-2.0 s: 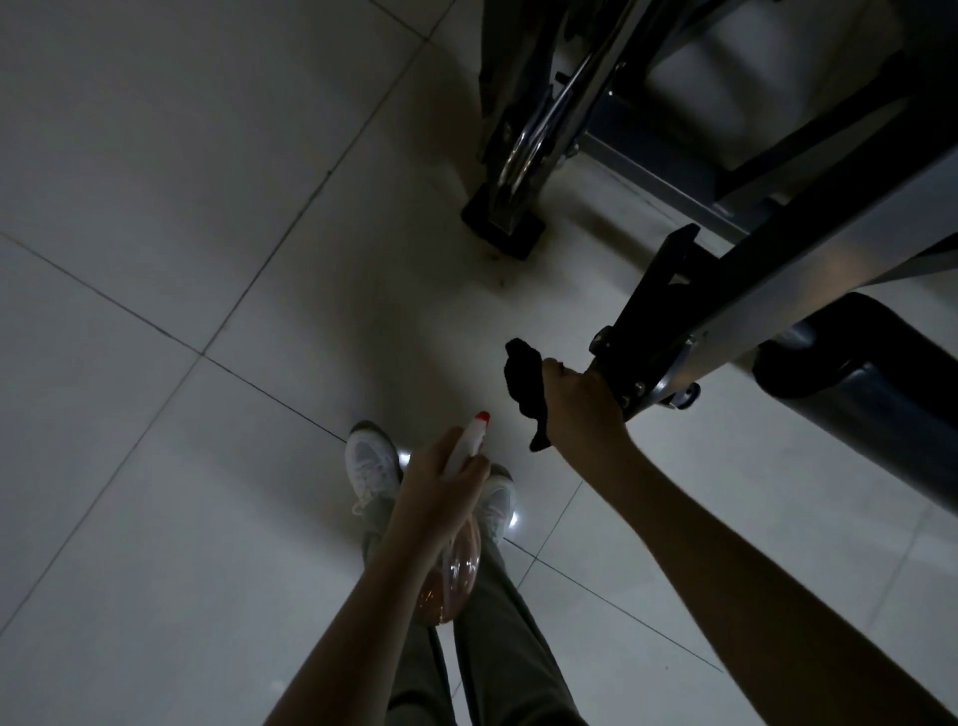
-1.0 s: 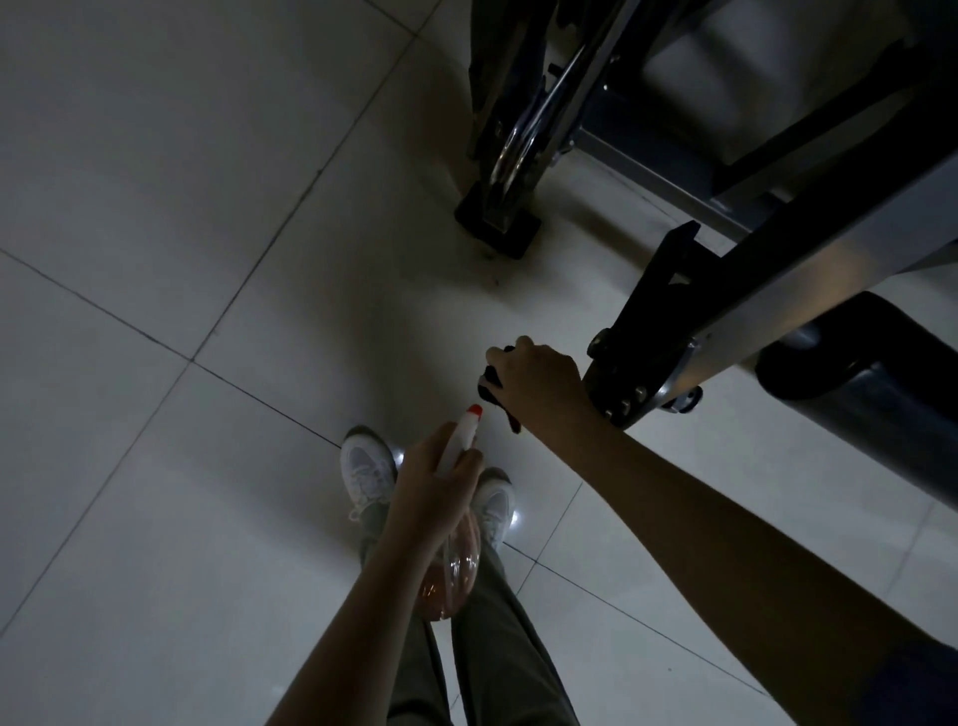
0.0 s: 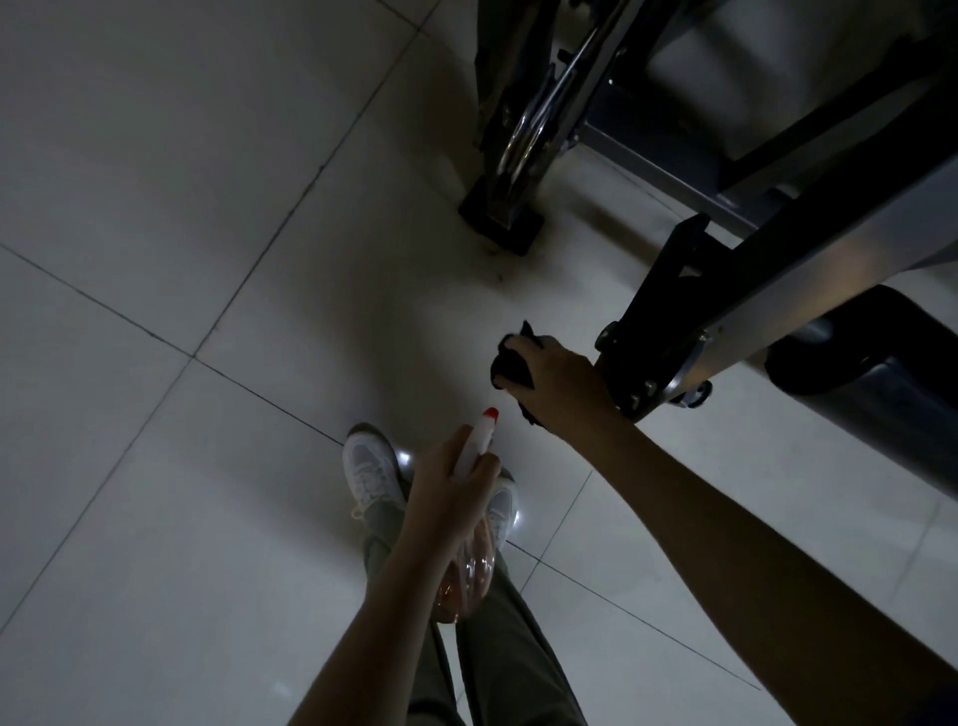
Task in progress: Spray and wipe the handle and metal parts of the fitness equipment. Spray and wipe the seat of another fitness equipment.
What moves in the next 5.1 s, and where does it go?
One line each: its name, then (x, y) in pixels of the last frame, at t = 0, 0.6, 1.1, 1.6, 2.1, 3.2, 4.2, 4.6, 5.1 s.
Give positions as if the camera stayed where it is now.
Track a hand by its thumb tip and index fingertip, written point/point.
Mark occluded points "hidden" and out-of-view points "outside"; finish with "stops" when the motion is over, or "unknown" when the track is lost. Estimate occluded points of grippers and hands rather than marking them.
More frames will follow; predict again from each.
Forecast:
pink spray bottle with white head and red nozzle: (469, 533) (462, 531) (464, 528) (448, 534) (304, 519) hidden hidden hidden outside
dark cleaning cloth: (513, 368) (521, 370) (520, 386) (520, 364) (474, 387) outside outside outside outside
left hand: (490, 453)/(488, 465) (486, 453)/(485, 466) (483, 451)/(484, 459) (474, 447)/(481, 454) (355, 422)/(366, 423) unknown
right hand: (496, 370)/(507, 341) (522, 401)/(547, 360) (505, 352)/(515, 343) (519, 385)/(508, 355) (487, 335)/(514, 322) outside outside outside outside

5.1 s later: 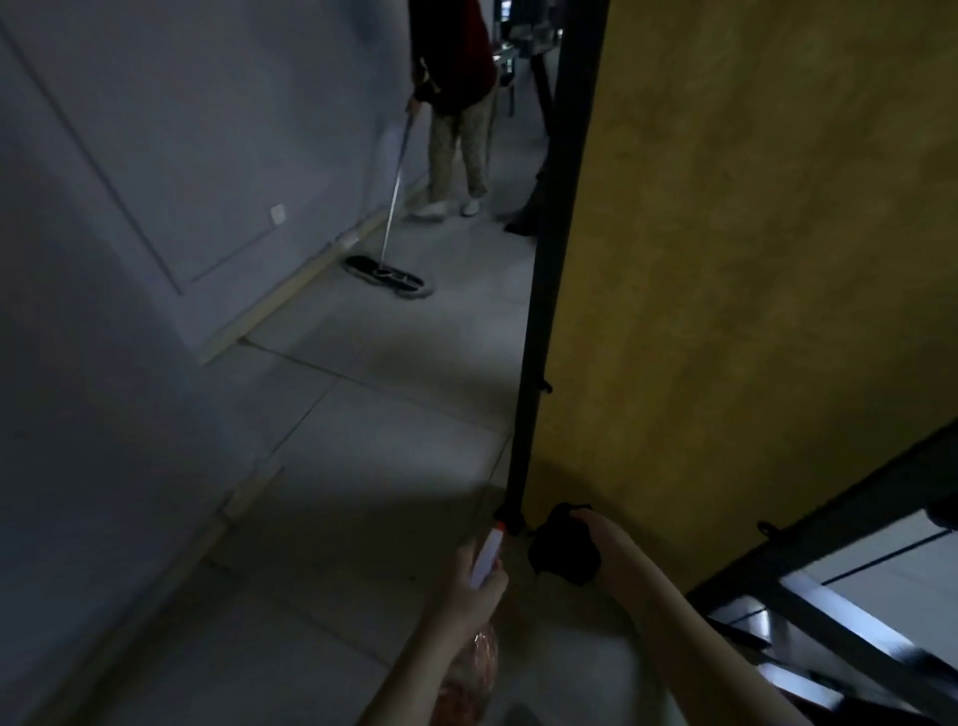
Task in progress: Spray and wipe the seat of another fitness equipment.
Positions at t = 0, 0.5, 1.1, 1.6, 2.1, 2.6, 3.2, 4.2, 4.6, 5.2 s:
pink spray bottle with white head and red nozzle: (474, 629) (381, 394) (434, 265) (512, 221) (534, 189) (538, 171) (547, 170) (560, 159) (567, 166) (561, 170)
dark cleaning cloth: (563, 545) (468, 390) (506, 294) (570, 268) (592, 249) (588, 230) (622, 180) (627, 183) (627, 168) (624, 158)
left hand: (501, 566)/(493, 542) (410, 368)/(414, 361) (462, 250)/(468, 259) (534, 210)/(540, 219) (568, 177)/(563, 188) (577, 154)/(563, 164) (582, 147)/(575, 161) (587, 142)/(585, 159) (589, 157)/(591, 164) (582, 166)/(579, 164)
right hand: (566, 514)/(563, 531) (470, 366)/(467, 380) (521, 284)/(516, 292) (584, 259)/(579, 268) (605, 242)/(600, 248) (604, 220)/(604, 228) (621, 173)/(642, 172) (608, 198)/(629, 176) (606, 180)/(629, 161) (611, 163)/(622, 160)

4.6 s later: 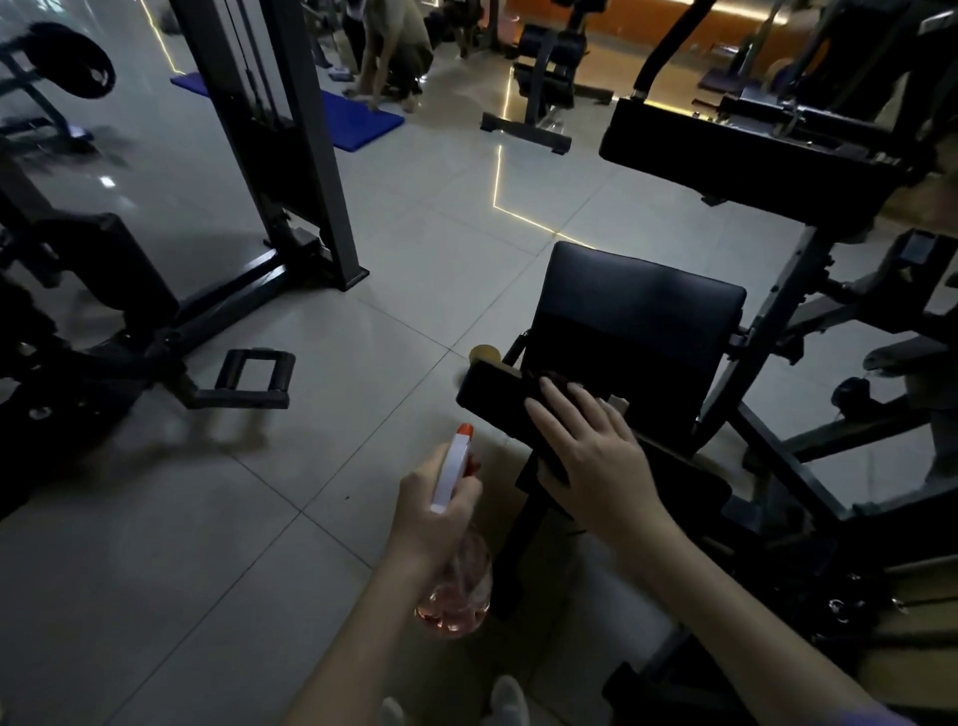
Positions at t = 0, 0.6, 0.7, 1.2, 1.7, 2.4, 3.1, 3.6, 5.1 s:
pink spray bottle with white head and red nozzle: (455, 539) (437, 551) (436, 562) (441, 569) (453, 585) (500, 602) (590, 636) (720, 660) (677, 635)
dark cleaning cloth: (554, 416) (457, 386) (459, 391) (560, 436) (535, 424) (640, 456) (718, 509) (735, 530) (702, 506)
left hand: (478, 476)/(477, 474) (450, 490)/(448, 499) (455, 496)/(448, 505) (457, 503)/(456, 514) (477, 518)/(474, 532) (538, 547)/(541, 545) (631, 587)/(634, 580) (738, 604)/(753, 605) (707, 596)/(692, 579)
right hand: (540, 465)/(536, 402) (454, 416)/(447, 389) (459, 422)/(449, 399) (558, 505)/(537, 448) (538, 471)/(523, 415) (626, 467)/(635, 432) (743, 467)/(725, 460) (761, 505)/(743, 501) (720, 474)/(700, 474)

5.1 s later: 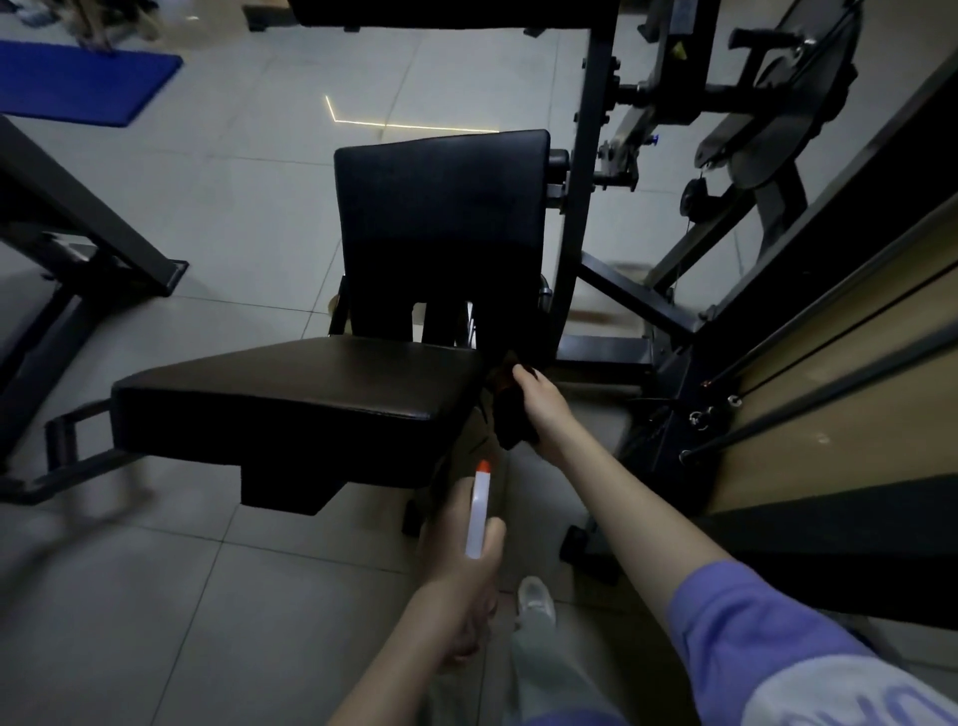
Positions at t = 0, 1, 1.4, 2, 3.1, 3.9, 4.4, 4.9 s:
pink spray bottle with white head and red nozzle: (473, 569) (384, 634) (386, 631) (437, 592) hidden hidden (502, 438) (504, 440)
dark cleaning cloth: (509, 404) (463, 422) (470, 402) (475, 393) (488, 386) (501, 386) (522, 405) (534, 410)
left hand: (493, 516)/(490, 497) (409, 578)/(383, 616) (420, 579)/(393, 615) (461, 550)/(447, 600) unknown
right hand: (511, 367)/(503, 370) (460, 389)/(467, 370) (480, 362)/(465, 364) (481, 352)/(473, 358) (486, 351)/(479, 358) (503, 358)/(497, 367) (527, 383)/(521, 389) (541, 389)/(532, 394)

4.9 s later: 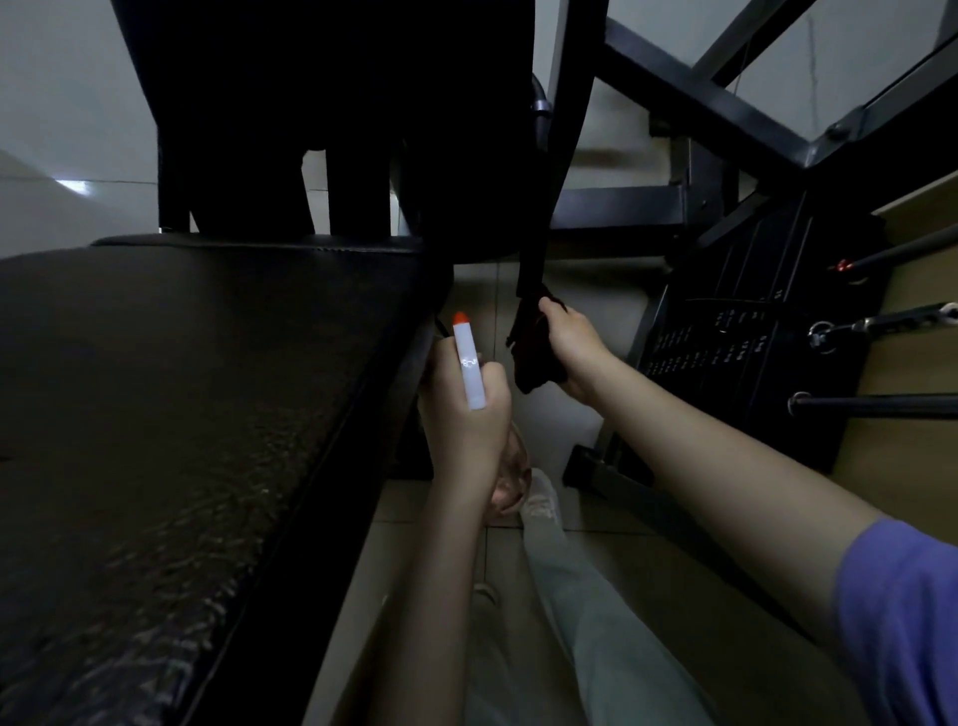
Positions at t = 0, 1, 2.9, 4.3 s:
pink spray bottle with white head and red nozzle: (485, 422) (462, 433) (461, 382) (512, 348)
dark cleaning cloth: (533, 343) (447, 284) (489, 273) (576, 298)
left hand: (480, 368)/(473, 379) (466, 390)/(433, 356) (478, 330)/(470, 307) (516, 271)/(514, 302)
right hand: (544, 304)/(529, 312) (455, 231)/(464, 243) (511, 249)/(491, 250) (600, 259)/(582, 268)

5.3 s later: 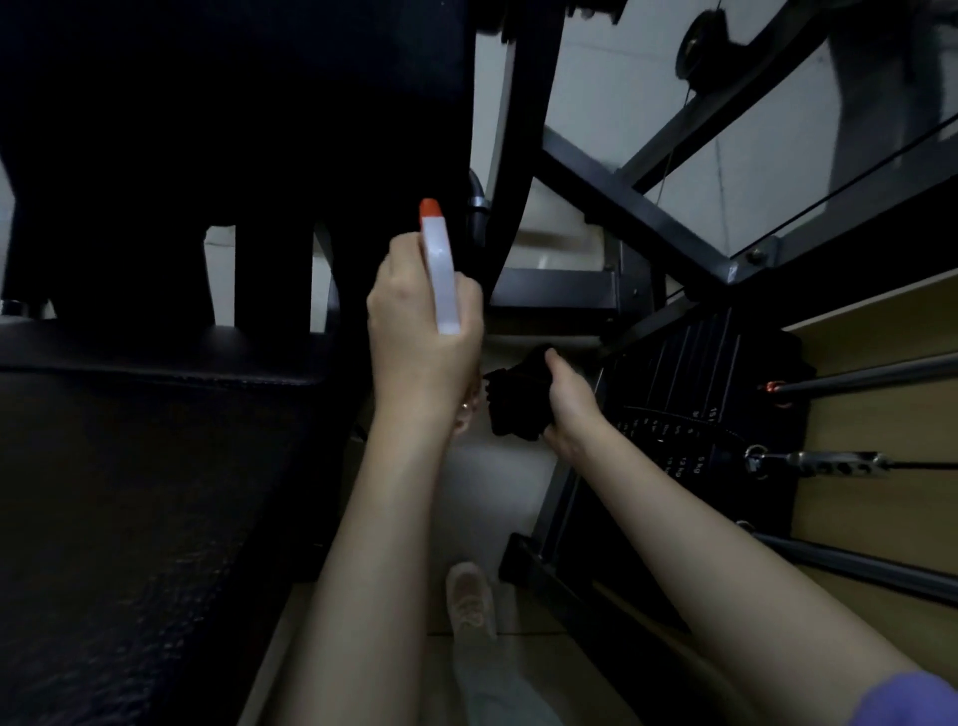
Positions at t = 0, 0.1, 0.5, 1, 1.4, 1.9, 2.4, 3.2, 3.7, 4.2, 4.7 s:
pink spray bottle with white head and red nozzle: (449, 322) (432, 296) (401, 291) (396, 292) (399, 291) (399, 291) (396, 290) (397, 288) (400, 290) (403, 296) (402, 301)
dark cleaning cloth: (519, 395) (514, 386) (471, 308) (471, 250) (483, 249) (487, 268) (496, 312) (473, 337) (469, 383) stops
left hand: (452, 271)/(441, 266) (438, 254)/(414, 228) (430, 230)/(361, 197) (413, 248)/(362, 214) (408, 255)/(363, 217) (410, 255)/(369, 219) (407, 257)/(368, 218) (405, 254)/(366, 225) (406, 258)/(368, 226) (410, 267)/(377, 239) (415, 268)/(374, 238)
right hand: (543, 352)/(526, 364) (540, 344)/(525, 356) (469, 301)/(483, 288) (469, 258)/(470, 226) (488, 264)/(488, 229) (491, 278)/(485, 241) (498, 307)/(494, 288) (473, 364)/(466, 323) (468, 387)/(472, 354) (487, 364)/(459, 365) (473, 369)/(467, 377)

